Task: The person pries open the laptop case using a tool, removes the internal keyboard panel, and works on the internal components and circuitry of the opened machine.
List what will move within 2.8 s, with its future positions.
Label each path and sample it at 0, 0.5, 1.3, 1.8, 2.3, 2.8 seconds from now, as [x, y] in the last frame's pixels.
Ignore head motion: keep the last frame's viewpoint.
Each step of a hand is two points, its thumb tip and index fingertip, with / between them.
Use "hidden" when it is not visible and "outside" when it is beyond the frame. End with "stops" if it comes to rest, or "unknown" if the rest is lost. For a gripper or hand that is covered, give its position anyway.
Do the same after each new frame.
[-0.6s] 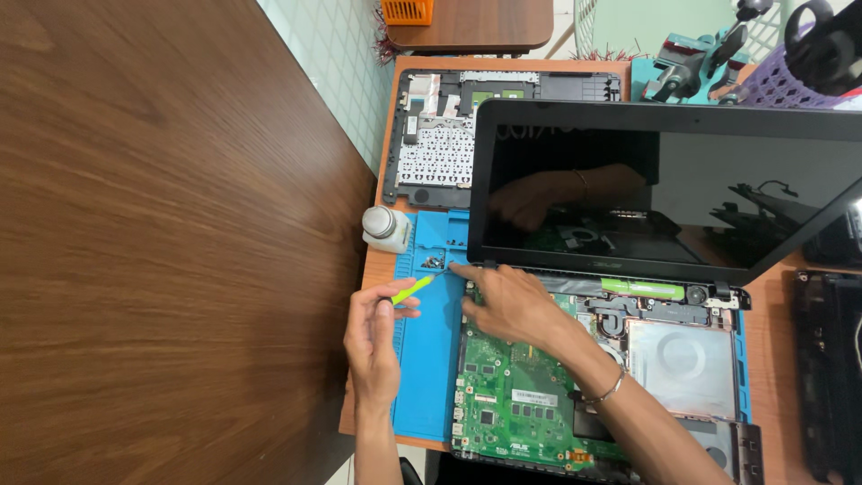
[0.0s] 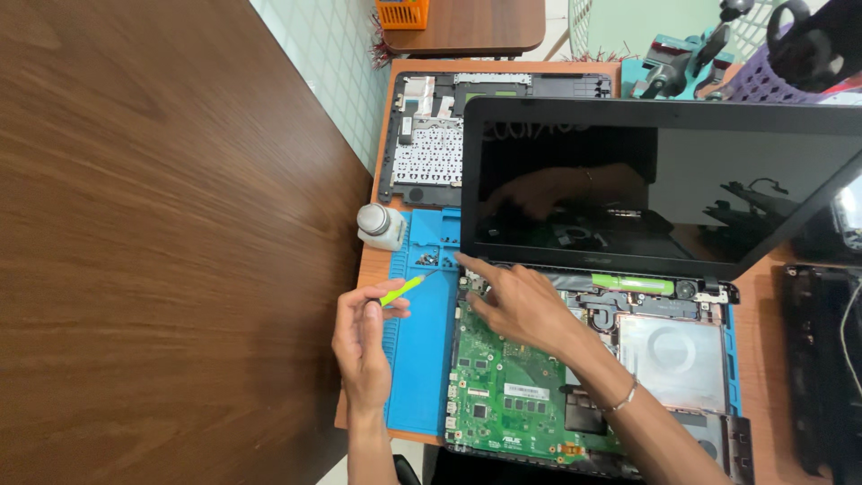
lime green screwdriver: [401, 290] [416, 297] [448, 313] [465, 320] [476, 318] [477, 318]
left hand: [371, 303]/[385, 288] [383, 306]/[397, 294] [413, 311]/[429, 304] [428, 308]/[445, 303] [444, 308]/[459, 305] [446, 307]/[462, 303]
right hand: [473, 300]/[460, 249] [531, 311]/[525, 280] [569, 326]/[569, 303] [576, 320]/[573, 302] [575, 320]/[569, 303] [570, 346]/[573, 316]

